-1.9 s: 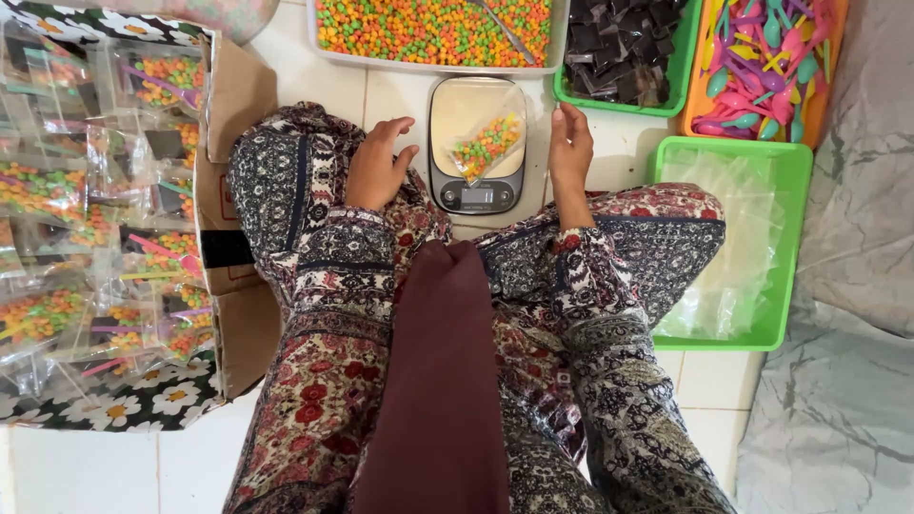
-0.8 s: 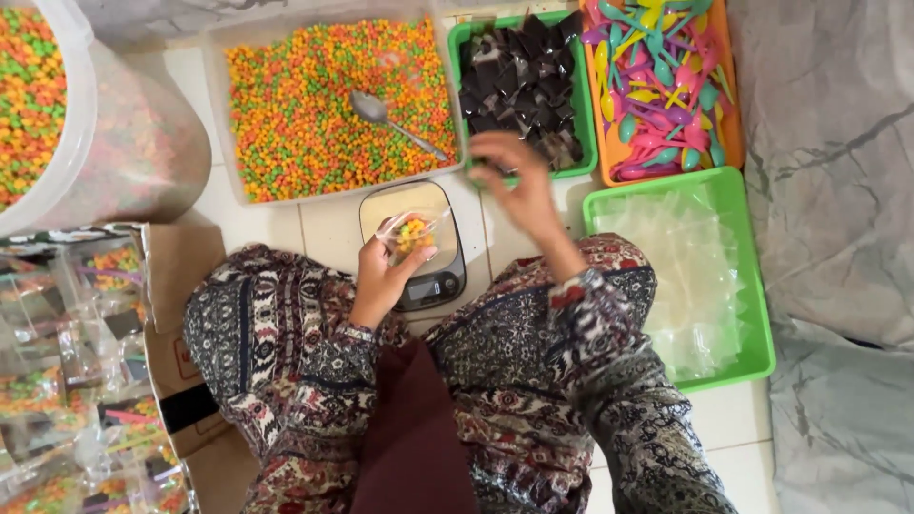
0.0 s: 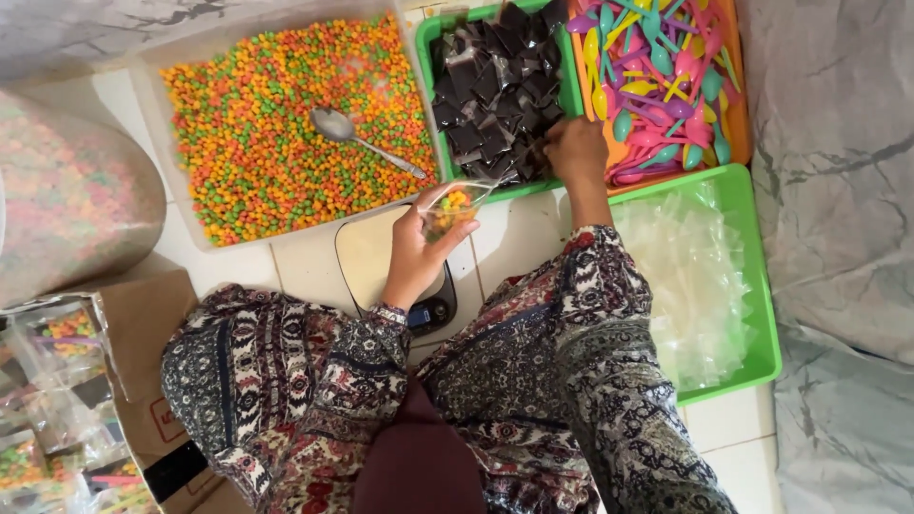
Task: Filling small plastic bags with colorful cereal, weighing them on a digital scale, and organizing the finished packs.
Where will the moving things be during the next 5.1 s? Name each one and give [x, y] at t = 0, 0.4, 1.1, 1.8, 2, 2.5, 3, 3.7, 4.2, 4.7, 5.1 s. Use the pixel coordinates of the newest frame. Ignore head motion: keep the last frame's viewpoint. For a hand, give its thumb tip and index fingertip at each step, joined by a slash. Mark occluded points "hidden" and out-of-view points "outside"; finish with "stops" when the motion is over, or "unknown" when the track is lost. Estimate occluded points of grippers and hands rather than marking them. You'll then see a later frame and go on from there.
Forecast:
small clear zip bag of cereal: [451, 207] [462, 195] [458, 229] [380, 341] [371, 331] [441, 305] [420, 375] [382, 401] [386, 402] [393, 398] [402, 418]
dark chocolate sachet: [537, 151] [535, 152] [521, 197] [436, 335] [505, 214] [488, 308] [427, 420] [393, 404] [410, 375] [408, 376] [306, 398]
left hand: [481, 225]/[464, 184] [486, 212]/[468, 173] [479, 250]/[468, 204] [402, 356]/[385, 307] [397, 350]/[375, 297] [467, 327]/[454, 269] [451, 386]/[431, 328] [434, 386]/[414, 326] [418, 402]/[417, 343] [402, 391]/[396, 365] [410, 412]/[403, 394]
right hand: [549, 150]/[551, 136] [544, 154]/[542, 138] [551, 190]/[550, 183] [457, 326]/[448, 322] [520, 217]/[519, 208] [533, 303]/[525, 293] [439, 425]/[426, 423] [445, 410]/[396, 399] [429, 405]/[397, 381] [418, 381]/[422, 356] [422, 396]/[429, 381]

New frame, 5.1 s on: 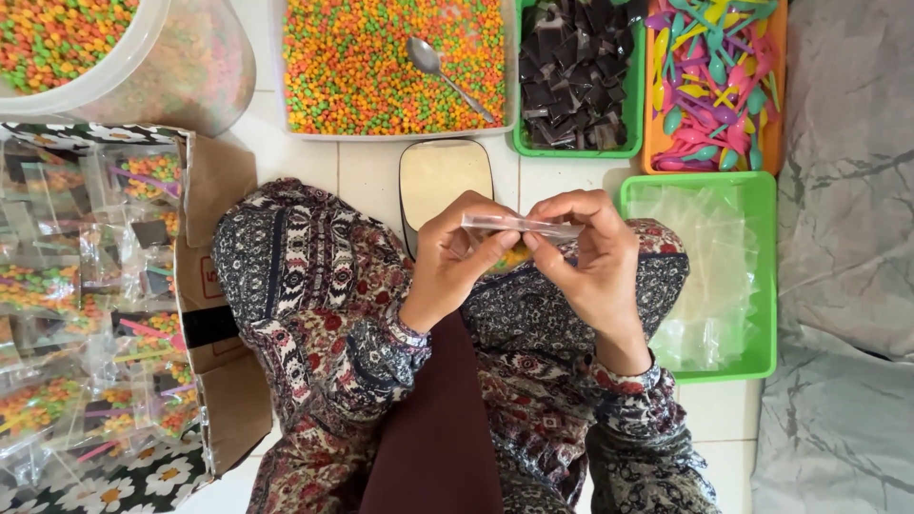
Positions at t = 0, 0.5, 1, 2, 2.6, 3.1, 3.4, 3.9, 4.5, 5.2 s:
small clear zip bag of cereal: [514, 240] [508, 248] [171, 250] outside outside hidden hidden hidden hidden hidden
dark chocolate sachet: [419, 223] [301, 225] [180, 226] outside hidden hidden hidden hidden hidden hidden
small clear zip bag for cereal: hidden hidden hidden hidden hidden hidden hidden hidden [608, 137] [527, 176]
left hand: [517, 243]/[517, 223] [508, 244]/[512, 228] [153, 233]/[155, 214] outside [79, 282]/[11, 280] [321, 186]/[282, 150] [343, 175]/[312, 151] [352, 190]/[335, 161] [596, 178]/[577, 123] [529, 171]/[509, 133]
right hand: [526, 236]/[543, 214] [519, 235]/[539, 211] [623, 172]/[632, 160] [603, 174]/[611, 167] [602, 168]/[609, 162] [703, 158]/[721, 151] [777, 237]/[799, 226] [725, 265]/[779, 250] [623, 155]/[641, 135] [539, 180]/[556, 157]

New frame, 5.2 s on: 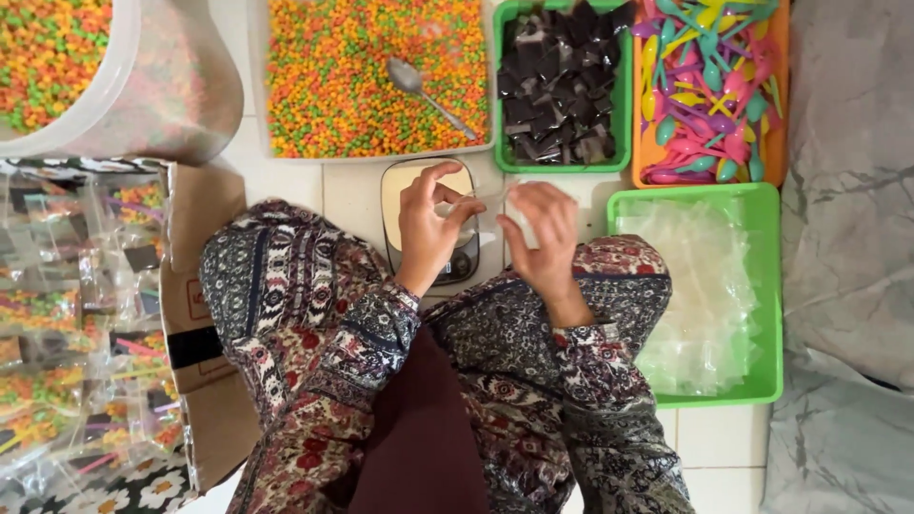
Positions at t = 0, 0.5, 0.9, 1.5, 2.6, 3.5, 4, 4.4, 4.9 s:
small clear zip bag for cereal: [483, 211] [462, 218] [464, 220] [443, 239] [520, 186] [627, 156] [555, 190] [474, 221] [453, 251]
small purple plastic spoon: hidden hidden hidden hidden hidden hidden [645, 168] [480, 218] [450, 255]
left hand: [486, 206]/[461, 169] [464, 217]/[462, 186] [467, 222]/[471, 192] [445, 279]/[461, 203] [541, 215]/[540, 169] [651, 182]/[645, 126] [570, 223]/[576, 161] [496, 253]/[503, 176] [463, 282]/[478, 218]
right hand: [498, 214]/[509, 193] [470, 226]/[478, 212] [474, 225]/[479, 219] [464, 256]/[461, 253] [666, 118]/[678, 102] [679, 136]/[682, 128] [691, 156]/[716, 143] [499, 214]/[496, 207] [458, 247]/[461, 253]

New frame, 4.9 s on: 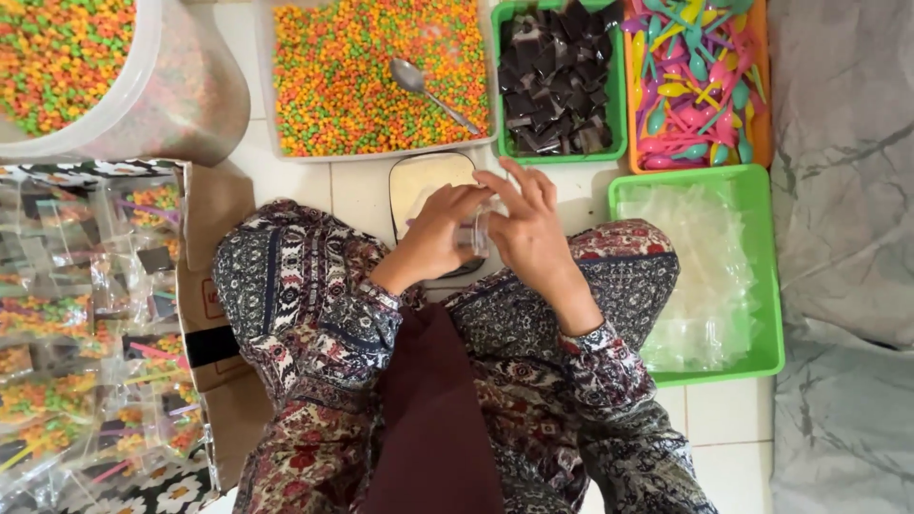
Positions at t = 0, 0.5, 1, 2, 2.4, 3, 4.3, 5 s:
small clear zip bag for cereal: [477, 228] [380, 185] [277, 102] [327, 100] [327, 97] [318, 99] [322, 97] [338, 99]
small purple plastic spoon: [474, 233] [380, 182] [285, 106] hidden hidden hidden hidden hidden
metal spoon: [431, 96] [431, 96] [429, 102] [421, 43] [373, 23] [416, 107] [415, 118] [331, 72]
left hand: [487, 261]/[500, 196] [417, 199]/[385, 149] [326, 99]/[256, 63] [365, 114]/[313, 64] [365, 110]/[315, 62] [353, 106]/[308, 67] [363, 112]/[311, 61] [376, 113]/[326, 62]
right hand: [483, 223]/[487, 229] [478, 145]/[470, 129] [453, 132]/[454, 121] outside [412, 3]/outside [444, 71]/[444, 61] [443, 88]/[439, 82] [328, 66]/[316, 50]

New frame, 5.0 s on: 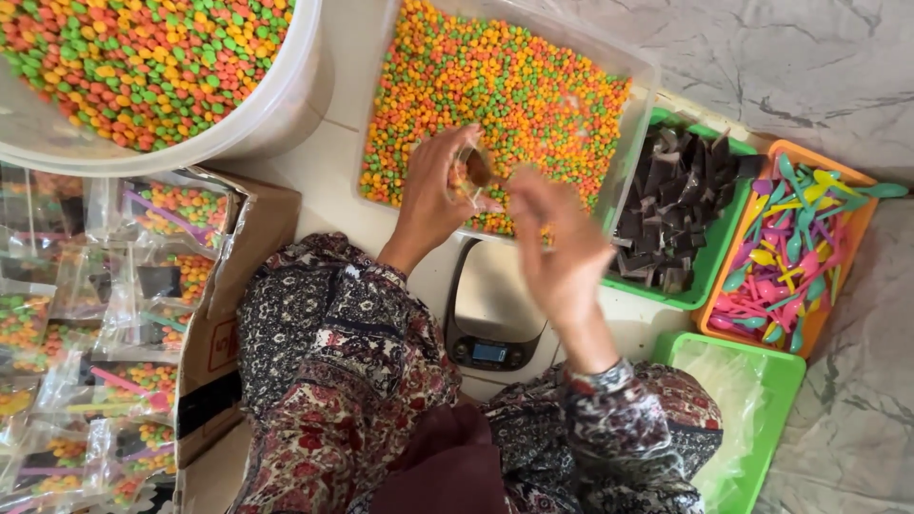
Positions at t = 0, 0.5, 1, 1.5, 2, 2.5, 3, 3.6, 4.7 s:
small clear zip bag for cereal: [468, 174] [417, 147] [445, 160] [452, 158] [456, 158] [522, 298] [579, 366] [515, 306] [506, 293]
small purple plastic spoon: hidden [425, 178] hidden hidden hidden hidden [565, 439] [499, 326] [490, 320]
metal spoon: [507, 186] [588, 165] [567, 173] [581, 155] [522, 174] stops
left hand: [506, 207]/[474, 128] [423, 165]/[409, 94] [487, 188]/[445, 112] [491, 185]/[451, 111] [462, 173]/[447, 121] [499, 340]/[529, 218] [472, 373]/[471, 268] [417, 314]/[408, 279] [420, 318]/[413, 286]
right hand: [519, 195]/[517, 173] [620, 184]/[620, 170] [633, 177]/[633, 160] [659, 167]/[667, 144] [574, 213]/[579, 189] [545, 300]/[541, 294] [663, 354]/[659, 346] [572, 316]/[578, 304] [582, 310]/[585, 299]

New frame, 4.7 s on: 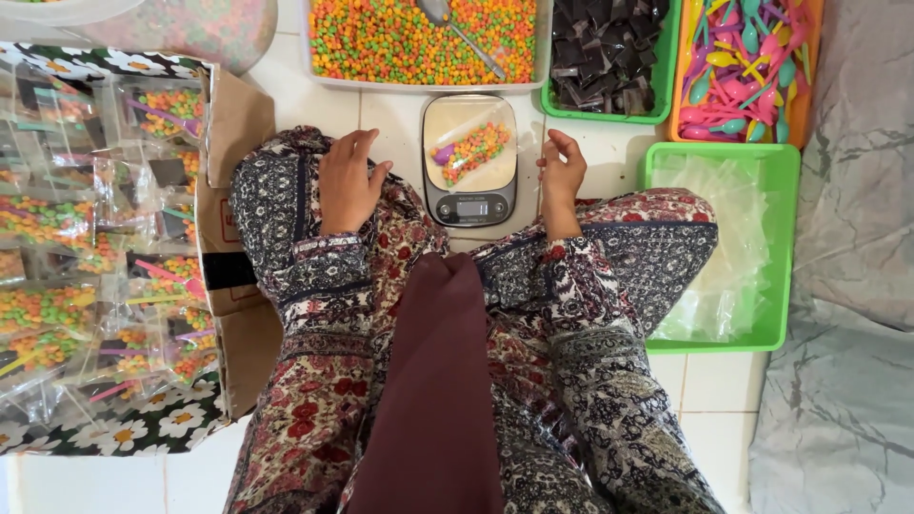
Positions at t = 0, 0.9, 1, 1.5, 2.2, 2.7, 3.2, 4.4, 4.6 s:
small clear zip bag for cereal: [476, 148] [476, 168] [479, 180] [472, 165] [548, 124] [546, 114] [566, 90] [529, 186] [523, 202]
dark chocolate sachet: hidden hidden hidden hidden hidden hidden hidden [585, 140] [549, 177]
left hand: [389, 159]/[375, 130] [488, 207]/[472, 124] [500, 229]/[507, 159] [518, 188]/[506, 146] [597, 133]/[581, 88] [578, 105]/[569, 81] [603, 68]/[594, 60] [525, 197]/[558, 164] [510, 225]/[562, 178]
right hand: [549, 143]/[549, 132] [499, 172]/[498, 166] [502, 188]/[501, 186] [613, 106]/[621, 81] [630, 39]/[632, 25] [582, 41]/[585, 21] [606, 14]/[594, 2] [610, 134]/[607, 125] [583, 168]/[568, 166]

